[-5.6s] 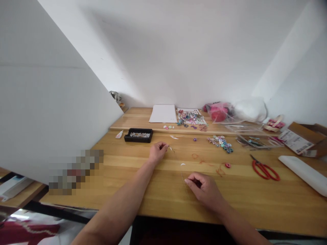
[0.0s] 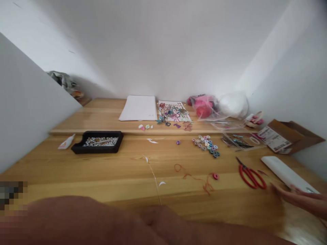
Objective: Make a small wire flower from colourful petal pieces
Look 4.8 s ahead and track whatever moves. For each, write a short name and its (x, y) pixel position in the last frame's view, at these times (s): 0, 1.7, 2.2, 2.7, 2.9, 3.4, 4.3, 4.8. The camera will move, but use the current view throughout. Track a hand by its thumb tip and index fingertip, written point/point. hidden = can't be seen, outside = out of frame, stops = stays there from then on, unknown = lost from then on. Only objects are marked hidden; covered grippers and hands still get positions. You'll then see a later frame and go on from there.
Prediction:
red and purple petal on a wire stem: hidden (234, 173) (231, 171) (225, 163) (190, 165) (160, 165) (167, 168) (170, 171)

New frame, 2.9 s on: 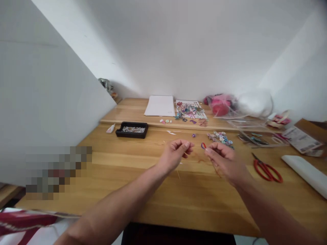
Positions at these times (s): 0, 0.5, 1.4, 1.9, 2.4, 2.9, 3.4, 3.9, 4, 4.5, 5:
red and purple petal on a wire stem: (203, 146) (180, 145) (185, 148) (187, 150) (188, 151) (187, 149) (186, 147) (187, 147) (187, 148) (190, 150) (190, 147)
left hand: (191, 142)/(192, 145) (180, 141)/(180, 146) (187, 150)/(184, 150) (190, 153)/(186, 153) (190, 152)/(186, 155) (189, 152)/(185, 154) (188, 150)/(185, 152) (188, 150)/(184, 151) (188, 150)/(185, 152) (190, 153)/(187, 155) (185, 149)/(185, 150)
right hand: (205, 148)/(207, 151) (182, 152)/(183, 152) (189, 149)/(188, 149) (190, 149)/(190, 151) (190, 150)/(190, 152) (191, 148)/(190, 149) (191, 149)/(188, 147) (191, 148)/(189, 147) (191, 147)/(190, 148) (191, 148)/(192, 150) (193, 147)/(190, 146)

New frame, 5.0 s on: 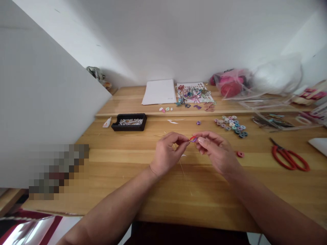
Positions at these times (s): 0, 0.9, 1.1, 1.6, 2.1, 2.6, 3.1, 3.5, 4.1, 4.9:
red and purple petal on a wire stem: (194, 139) (195, 141) (194, 141) (193, 142) (191, 138) (194, 140) (192, 138) (194, 139) (190, 133) (188, 130)
right hand: (198, 139)/(195, 137) (197, 142)/(195, 138) (197, 141)/(195, 138) (195, 143)/(194, 139) (196, 140)/(194, 137) (195, 140)/(195, 141) (194, 140)/(194, 140) (195, 140)/(194, 142) (192, 142)/(191, 141) (183, 151)/(182, 153)

